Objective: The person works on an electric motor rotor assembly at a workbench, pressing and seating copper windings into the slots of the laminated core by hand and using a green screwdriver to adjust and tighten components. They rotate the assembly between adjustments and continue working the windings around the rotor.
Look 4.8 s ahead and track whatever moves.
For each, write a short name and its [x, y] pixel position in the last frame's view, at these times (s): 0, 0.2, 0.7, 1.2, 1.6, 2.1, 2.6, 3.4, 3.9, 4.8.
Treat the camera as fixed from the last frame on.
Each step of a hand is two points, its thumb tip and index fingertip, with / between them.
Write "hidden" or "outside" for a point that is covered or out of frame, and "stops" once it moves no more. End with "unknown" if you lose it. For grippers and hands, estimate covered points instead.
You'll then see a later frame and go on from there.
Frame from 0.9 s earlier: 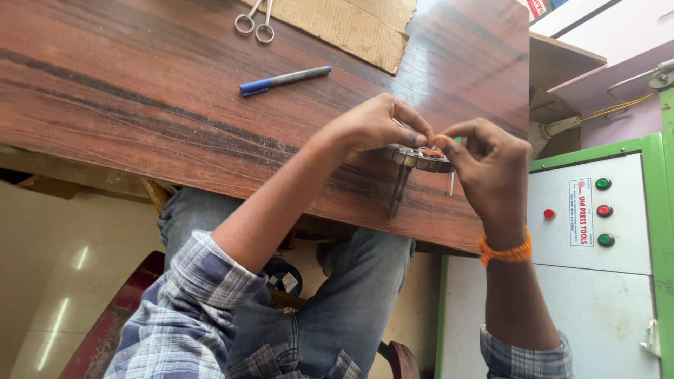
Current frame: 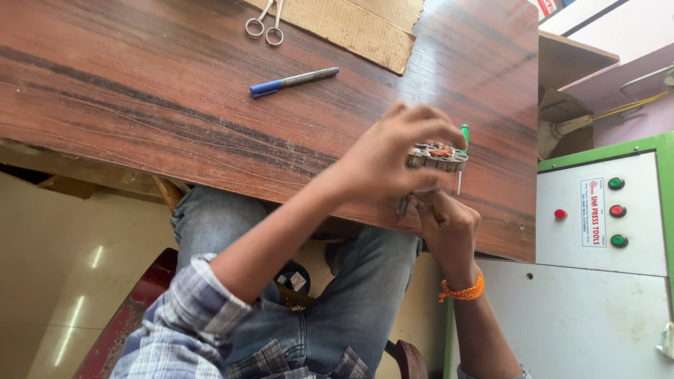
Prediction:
motor rotor assembly with copper windings: [432, 160] [430, 164] [430, 165] [434, 165] [433, 162] [427, 162] [435, 161] [425, 163] [424, 163] [416, 159]
left hand: [435, 175]/[452, 145] [431, 172]/[449, 146] [428, 169]/[446, 145] [427, 170]/[450, 148] [442, 147]/[430, 100] [432, 150]/[439, 140] [440, 153]/[444, 138] [416, 163]/[437, 143] [431, 180]/[439, 140] [422, 147]/[433, 142]
right hand: [417, 199]/[419, 194] [437, 200]/[435, 195] [471, 155]/[476, 153] [478, 150]/[485, 150] [450, 118]/[453, 118] [452, 139]/[458, 137] [418, 194]/[417, 190] [469, 178]/[474, 177] [461, 118]/[459, 119] [441, 168]/[445, 164]

